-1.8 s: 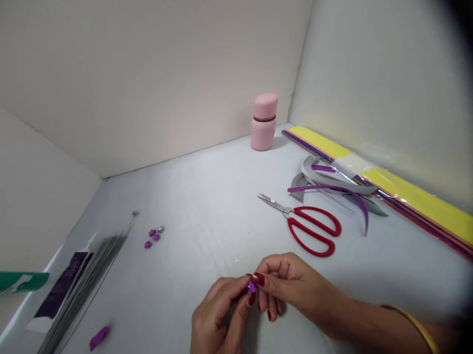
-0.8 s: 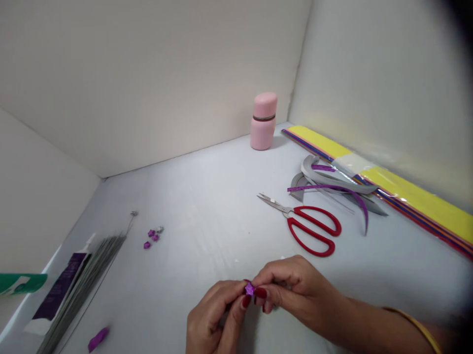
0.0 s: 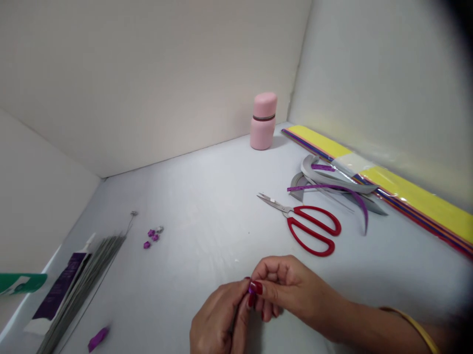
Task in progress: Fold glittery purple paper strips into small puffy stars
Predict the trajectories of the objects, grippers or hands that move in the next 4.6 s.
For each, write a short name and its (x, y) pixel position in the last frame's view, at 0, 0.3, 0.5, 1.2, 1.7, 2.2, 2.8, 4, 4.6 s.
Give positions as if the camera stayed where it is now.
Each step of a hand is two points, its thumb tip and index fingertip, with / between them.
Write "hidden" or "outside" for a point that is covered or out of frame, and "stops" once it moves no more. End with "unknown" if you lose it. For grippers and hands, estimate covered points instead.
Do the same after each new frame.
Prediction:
left hand: (245, 299)/(255, 284) (243, 299)/(252, 290) (243, 300)/(253, 293) (246, 297)/(252, 284) (243, 294)/(250, 287) (242, 300)/(252, 294) (244, 296)/(254, 296) (243, 299)/(254, 295) (252, 293)/(255, 291)
right hand: (248, 285)/(253, 293) (248, 287)/(256, 294) (248, 290)/(256, 297) (250, 280)/(254, 297) (249, 284)/(251, 296) (255, 298)/(243, 300) (260, 294)/(246, 297) (262, 291)/(249, 296) (265, 295)/(249, 297)

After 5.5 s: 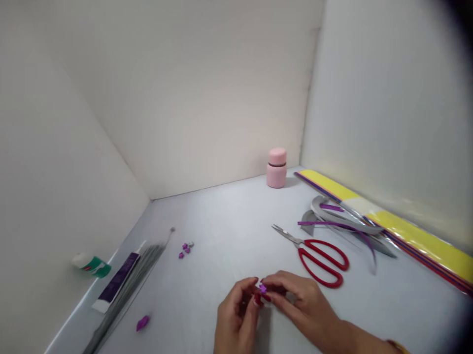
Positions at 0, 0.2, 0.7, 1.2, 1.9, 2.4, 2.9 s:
left hand: (259, 294)/(262, 283) (264, 299)/(265, 289) (262, 298)/(272, 290) (264, 298)/(272, 290) (262, 302)/(268, 288) stops
right hand: (268, 294)/(261, 291) (265, 295)/(262, 297) (267, 281)/(265, 310) (269, 281)/(266, 310) (264, 294)/(263, 304) (267, 282)/(265, 303) (265, 285)/(264, 303)

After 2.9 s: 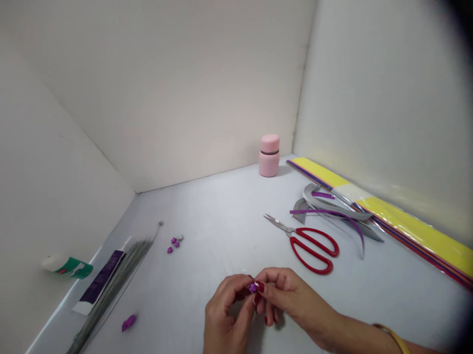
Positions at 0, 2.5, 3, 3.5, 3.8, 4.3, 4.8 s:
small purple paper star: (253, 287) (158, 253) (161, 252) (217, 268) (230, 278) (257, 297) (257, 297)
left hand: (251, 294)/(255, 284) (161, 251)/(159, 247) (158, 256)/(161, 245) (210, 275)/(213, 259) (251, 295)/(255, 279) (254, 302)/(259, 299) (252, 300)/(259, 308)

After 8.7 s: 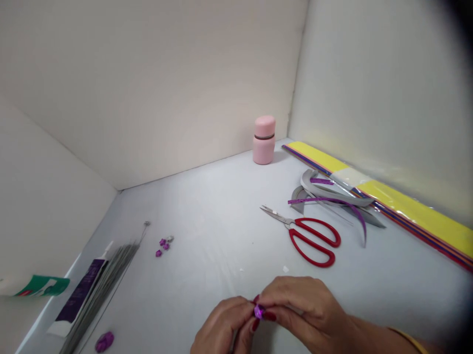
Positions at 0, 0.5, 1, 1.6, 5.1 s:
small purple paper star: (259, 312) (256, 305) (252, 305) (166, 262) hidden
right hand: (266, 310)/(255, 312) (261, 303)/(254, 308) (250, 301)/(253, 311) (249, 287)/(248, 303) unknown

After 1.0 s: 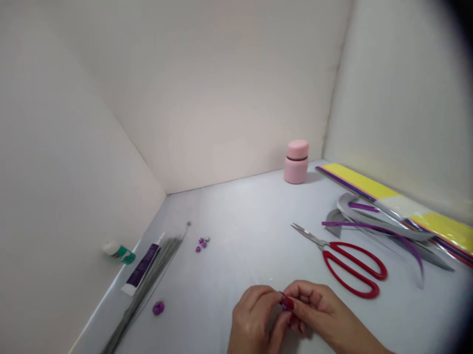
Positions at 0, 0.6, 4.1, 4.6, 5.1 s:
small purple paper star: (284, 306) (205, 256) hidden (206, 254) (206, 254)
bunch of glittery purple paper strips: (386, 232) (386, 232) (386, 232) (364, 228) (363, 276)
left hand: (283, 309)/(288, 302) (201, 259)/(204, 251) (328, 236)/(334, 226) (330, 251)/(342, 248) (334, 245)/(324, 233)

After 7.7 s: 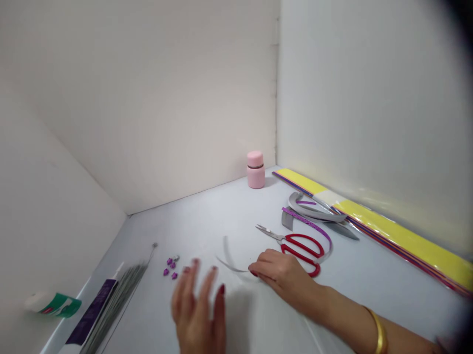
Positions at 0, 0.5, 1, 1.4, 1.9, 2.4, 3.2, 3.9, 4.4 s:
purple paper strip with white back and folded end: (240, 269) (247, 275) (253, 275) (254, 276) (244, 285) (235, 285) (239, 292) (244, 293) (239, 295)
left hand: (218, 284)/(217, 269) (236, 291)/(245, 280) (240, 291)/(244, 287) (261, 289)/(260, 292) (251, 292)/(253, 295) (238, 286)/(242, 298) (242, 288)/(244, 303) (248, 293)/(249, 302) (238, 284)/(240, 308)
right hand: (256, 268)/(251, 277) (259, 267)/(256, 275) (256, 271)/(257, 277) (252, 272)/(257, 278) (247, 287)/(247, 286) (243, 298)/(251, 310) (250, 296)/(253, 309) (249, 296)/(248, 301) (248, 297)/(240, 305)

